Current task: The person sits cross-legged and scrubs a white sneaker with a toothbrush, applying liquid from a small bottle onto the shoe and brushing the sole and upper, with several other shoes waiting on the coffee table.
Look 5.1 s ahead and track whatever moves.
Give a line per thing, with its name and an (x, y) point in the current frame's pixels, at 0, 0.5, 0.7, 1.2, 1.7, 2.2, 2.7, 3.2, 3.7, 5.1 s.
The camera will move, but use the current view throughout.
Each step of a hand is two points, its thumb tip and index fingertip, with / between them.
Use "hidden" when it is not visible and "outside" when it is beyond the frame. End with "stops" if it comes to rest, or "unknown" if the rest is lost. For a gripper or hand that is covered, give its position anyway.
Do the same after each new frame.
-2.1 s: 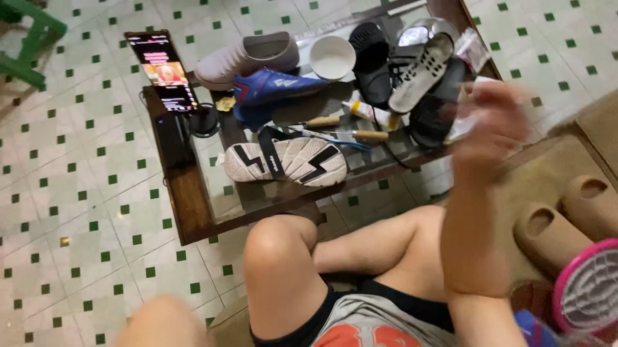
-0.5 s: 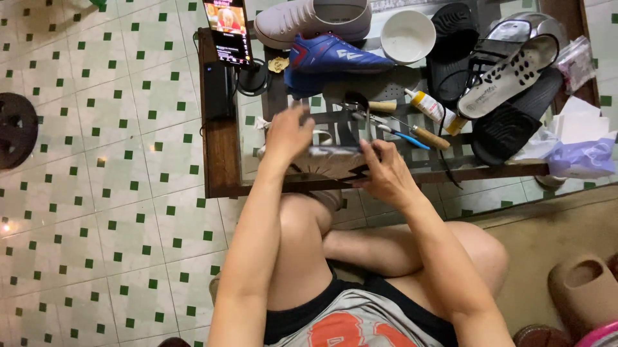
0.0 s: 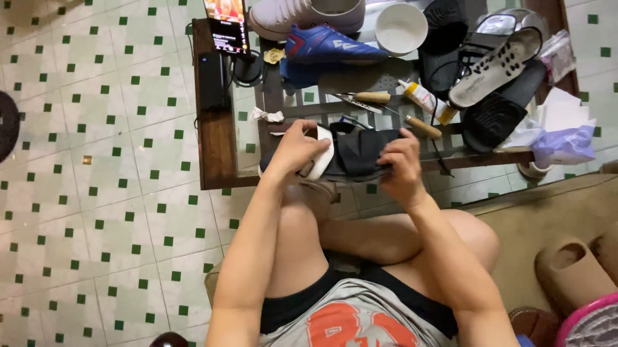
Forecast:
black and white sandal: (336, 156) (312, 155) (313, 157) (318, 162) (321, 165) (333, 165) (335, 171) (338, 172) (333, 170) (328, 162)
blue and white toothbrush: (359, 125) (388, 133) (407, 130) (388, 165) (376, 178) (380, 169) (379, 164) (393, 164) (384, 173) (395, 137)
left hand: (329, 141)/(318, 128) (291, 133)/(292, 128) (304, 142)/(301, 134) (316, 171)/(309, 154) (280, 189)/(283, 149) (306, 206)/(292, 168) (321, 220)/(298, 182) (324, 222)/(299, 184) (299, 208)/(291, 166) (280, 180)/(291, 139)
right hand: (385, 155)/(379, 162) (398, 147)/(407, 143) (415, 154)/(424, 150) (402, 189)/(400, 180) (399, 205)/(395, 193) (393, 187)/(390, 182) (399, 182)/(392, 174) (404, 182)/(406, 177) (410, 174)/(410, 173) (416, 152)/(412, 146)

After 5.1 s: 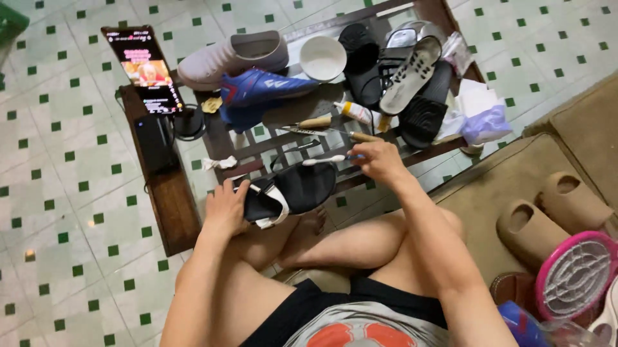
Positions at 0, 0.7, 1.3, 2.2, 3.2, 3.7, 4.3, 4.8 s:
blue and white toothbrush: (336, 158) (333, 191) (334, 186) (335, 177) (344, 154) (339, 182) (335, 181) (327, 184)
left hand: (242, 225)/(244, 183) (243, 217)/(244, 180) (242, 216)/(245, 179) (246, 219)/(245, 180) (248, 221)/(248, 180) (241, 210)/(248, 167) (244, 211)/(249, 171) (253, 216)/(252, 172)
right hand: (357, 166)/(352, 162) (356, 179)/(349, 179) (357, 175)/(349, 173) (360, 172)/(352, 169) (368, 159)/(359, 158) (361, 174)/(355, 173) (361, 178)/(356, 174) (347, 181)/(344, 176)

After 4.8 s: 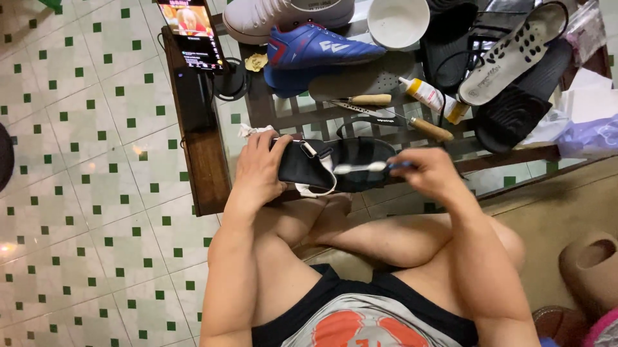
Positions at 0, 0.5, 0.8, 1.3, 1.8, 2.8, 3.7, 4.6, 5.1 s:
black and white sandal: (328, 166) (334, 163) (346, 171) (354, 187) (358, 188) (353, 204) (343, 169) (347, 162) (354, 168)
blue and white toothbrush: (375, 167) (401, 140) (355, 185) (380, 203) (344, 228) (411, 151) (365, 154) (385, 155) (405, 161)
left hand: (283, 189)/(289, 140) (294, 189)/(287, 132) (333, 199)/(297, 145) (338, 220)/(300, 196) (345, 226)/(303, 214) (336, 225)/(300, 215) (312, 184)/(282, 150) (314, 143)/(286, 107) (326, 149)/(299, 119)
right hand: (400, 167)/(398, 162) (412, 158)/(414, 150) (375, 192)/(373, 188) (389, 227)/(390, 220) (365, 244)/(366, 239) (429, 154)/(426, 153) (382, 146)/(383, 145) (403, 142)/(404, 144) (420, 153)/(420, 152)

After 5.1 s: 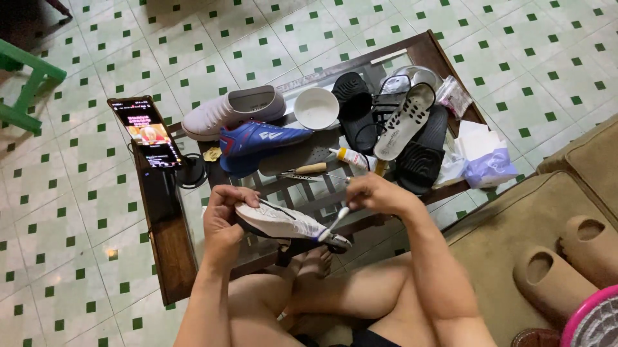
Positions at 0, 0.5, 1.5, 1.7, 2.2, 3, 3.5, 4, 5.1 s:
black and white sandal: (288, 227) (289, 229) (294, 226) (296, 225) (301, 231) (310, 222) (313, 224) (298, 225) (297, 228)
blue and white toothbrush: (340, 216) (376, 220) (333, 217) (330, 218) (328, 222) (367, 189) (354, 187) (344, 177) (323, 185)
left hand: (264, 215)/(239, 197) (261, 217)/(236, 200) (263, 213)/(258, 213) (273, 213)/(261, 193) (290, 236)/(261, 183) (295, 214)/(286, 151) (288, 205)/(304, 168) (277, 214)/(283, 175) (303, 235)/(278, 209)
right hand: (349, 207)/(349, 207) (387, 211)/(388, 209) (346, 207)/(347, 206) (341, 207)/(342, 206) (340, 211)/(341, 208) (386, 173)/(388, 172) (368, 178)/(366, 180) (360, 176)/(356, 175) (340, 192)/(342, 193)

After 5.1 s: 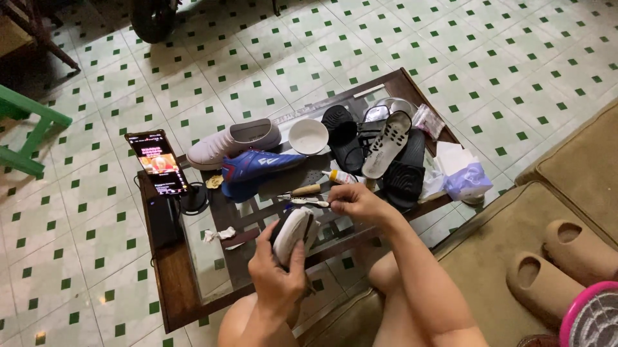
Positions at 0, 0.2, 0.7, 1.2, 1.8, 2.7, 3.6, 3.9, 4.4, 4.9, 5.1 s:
black and white sandal: (294, 237) (286, 244) (275, 248) (274, 249) (272, 250) (271, 250) (264, 251) (259, 249) (256, 247) (259, 249) (261, 250)
blue and white toothbrush: (315, 202) (315, 201) (311, 200) (321, 209) (322, 220) (337, 206) (314, 246) (319, 238) (317, 249) (319, 232) (302, 244)
left hand: (299, 244)/(276, 221) (280, 255)/(262, 232) (256, 262)/(241, 238) (255, 265)/(240, 240) (253, 267)/(238, 241) (248, 266)/(234, 241) (251, 273)/(232, 251) (247, 272)/(227, 249) (237, 271)/(220, 248) (243, 274)/(226, 251) (249, 274)/(229, 250)
right hand: (332, 208)/(333, 209) (333, 204)/(333, 206) (325, 208)/(324, 208) (339, 207)/(337, 208) (341, 219)/(341, 221) (357, 207)/(359, 208) (334, 261)/(336, 266) (340, 258)/(343, 259) (336, 264)/(337, 267) (335, 249)/(337, 252) (323, 261)/(324, 260)

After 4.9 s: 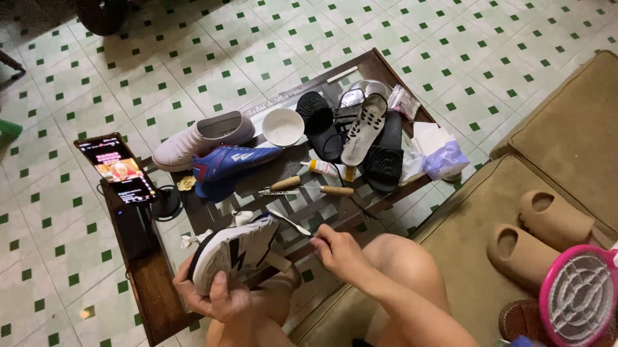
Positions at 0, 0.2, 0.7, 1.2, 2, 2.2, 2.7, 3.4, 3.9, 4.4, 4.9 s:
blue and white toothbrush: (297, 227) (280, 242) (270, 247) (263, 233) (301, 230) (285, 235) (293, 231) (281, 245) (276, 248) (282, 248) (296, 228)
right hand: (315, 243)/(317, 245) (302, 257)/(303, 256) (293, 260)/(296, 258) (287, 249)/(289, 248) (316, 246)/(319, 247) (301, 252)/(304, 253) (310, 251)/(311, 250) (299, 262)/(301, 263) (298, 265)/(298, 265) (297, 265)/(296, 262) (311, 248)/(312, 249)

